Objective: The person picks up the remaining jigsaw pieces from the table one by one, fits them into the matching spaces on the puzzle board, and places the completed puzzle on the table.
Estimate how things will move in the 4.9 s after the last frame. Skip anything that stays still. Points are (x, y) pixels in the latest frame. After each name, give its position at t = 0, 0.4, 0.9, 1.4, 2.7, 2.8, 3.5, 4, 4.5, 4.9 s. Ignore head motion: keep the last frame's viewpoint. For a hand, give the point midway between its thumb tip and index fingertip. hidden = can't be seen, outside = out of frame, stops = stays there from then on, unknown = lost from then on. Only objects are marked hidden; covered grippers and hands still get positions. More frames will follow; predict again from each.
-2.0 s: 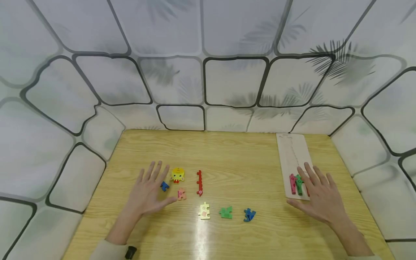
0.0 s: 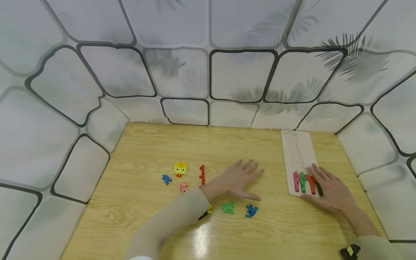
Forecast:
wooden giraffe puzzle board: (300, 162) (300, 162) (300, 162) (301, 163) (295, 163) (293, 163) (288, 163) (284, 163) (279, 163) (275, 163)
left hand: (262, 184) (272, 188) (285, 191) (290, 195) unknown
right hand: (304, 180) (306, 182) (309, 182) (310, 182) (304, 182) (302, 182) (296, 182) (293, 182) unknown

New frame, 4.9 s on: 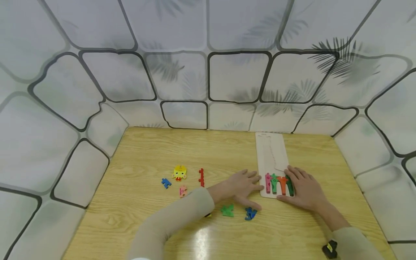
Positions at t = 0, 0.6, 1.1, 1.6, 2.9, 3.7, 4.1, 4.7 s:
wooden giraffe puzzle board: (273, 165) (268, 165) (262, 165) (256, 164) (246, 165) stops
left hand: (263, 197) (257, 198) (253, 197) unknown
right hand: (281, 183) (275, 183) (270, 183) (264, 182) (253, 182) (259, 182) stops

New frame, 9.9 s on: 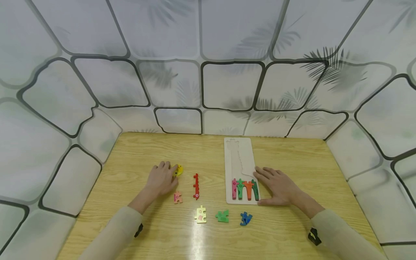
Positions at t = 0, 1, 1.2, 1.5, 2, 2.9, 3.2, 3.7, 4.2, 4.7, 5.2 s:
yellow giraffe head puzzle piece: (177, 170) (177, 171) (177, 171) (177, 171) (177, 171) (179, 170) (180, 170) (186, 169) (193, 165) (206, 165) (214, 164)
left hand: (177, 171) (177, 172) (178, 171) (177, 171) (176, 174) (179, 171) (180, 169) (187, 167) (195, 164) (207, 165) (216, 164)

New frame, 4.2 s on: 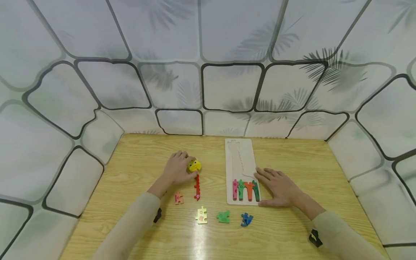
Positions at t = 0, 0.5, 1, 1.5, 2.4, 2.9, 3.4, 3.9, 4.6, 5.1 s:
yellow giraffe head puzzle piece: (194, 166) (206, 166) (215, 165) (221, 164) (229, 157) (230, 156) (230, 153) (230, 152) stops
left hand: (196, 165) (208, 165) (217, 164) (223, 163) (231, 157) (231, 156) (231, 153) (231, 151) stops

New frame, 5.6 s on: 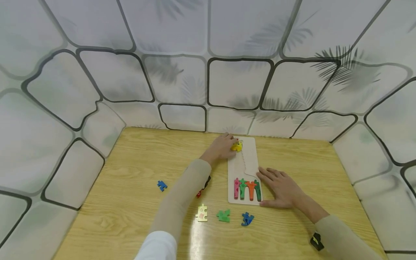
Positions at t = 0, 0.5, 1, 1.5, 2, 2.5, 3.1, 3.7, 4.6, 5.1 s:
left hand: (236, 146) (236, 145) (236, 145) (236, 144) (235, 145) (235, 149) (234, 156) (232, 164) (216, 164) (207, 163)

